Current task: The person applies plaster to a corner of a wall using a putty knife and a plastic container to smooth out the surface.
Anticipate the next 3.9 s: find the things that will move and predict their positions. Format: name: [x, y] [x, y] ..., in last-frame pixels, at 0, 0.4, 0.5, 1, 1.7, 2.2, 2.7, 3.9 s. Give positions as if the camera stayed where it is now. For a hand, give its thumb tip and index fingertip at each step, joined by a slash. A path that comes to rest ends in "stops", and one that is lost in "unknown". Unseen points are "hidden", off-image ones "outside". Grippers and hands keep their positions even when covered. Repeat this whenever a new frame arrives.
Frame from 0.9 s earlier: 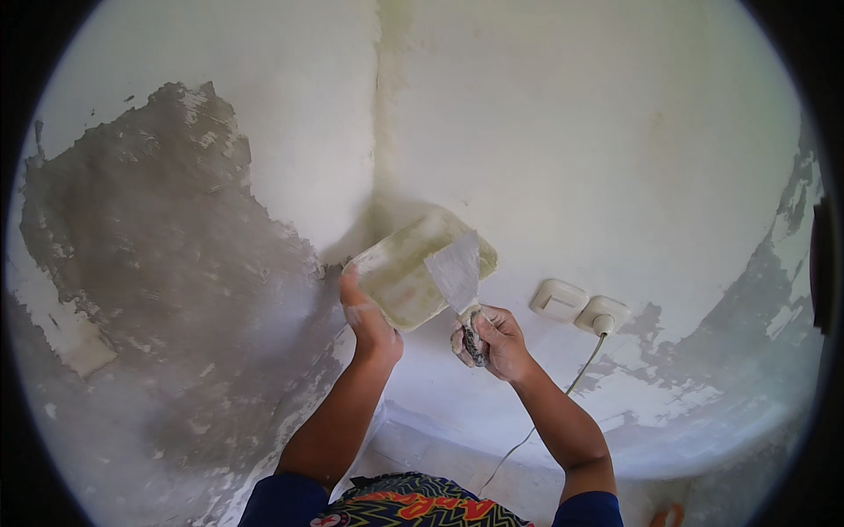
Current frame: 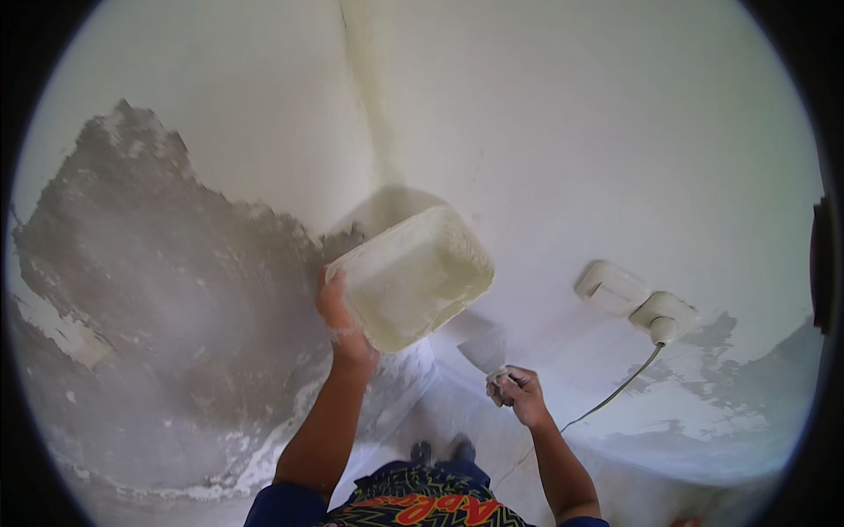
pale green plastic container: [410, 278] [396, 352] [389, 361] [365, 417] [415, 443] [413, 426] [410, 402] [411, 369]
metal putty knife: [491, 362] [478, 368] [470, 375] [435, 430] [465, 505] [474, 473] [464, 451] [460, 419]
left hand: [337, 276]/[359, 262] [359, 349]/[354, 331] [355, 362]/[349, 343] [331, 409]/[332, 395] [390, 427]/[387, 425] [364, 415]/[374, 415] [368, 396]/[371, 398] [369, 374]/[366, 371]
right hand: [498, 377]/[491, 382] [494, 394]/[492, 380] [489, 396]/[488, 375] [453, 457]/[453, 434] [466, 496]/[456, 488] [481, 495]/[485, 476] [479, 478]/[482, 455] [476, 442]/[479, 427]

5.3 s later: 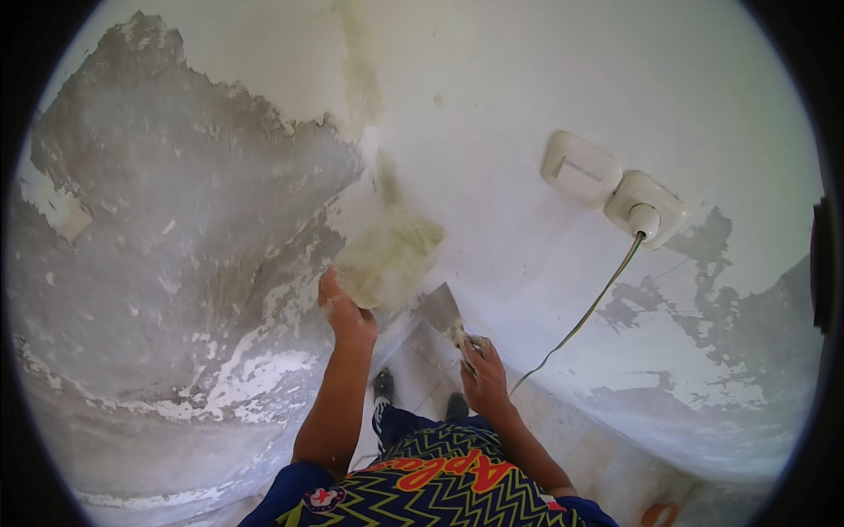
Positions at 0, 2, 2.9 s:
pale green plastic container: [385, 260] [394, 294] [414, 307]
metal putty knife: [450, 324] [449, 315] [447, 351]
left hand: [332, 267]/[339, 264] [364, 285]/[364, 269] [402, 331]/[403, 307]
right hand: [465, 366]/[465, 339] [462, 337]/[458, 318] [474, 351]/[464, 359]

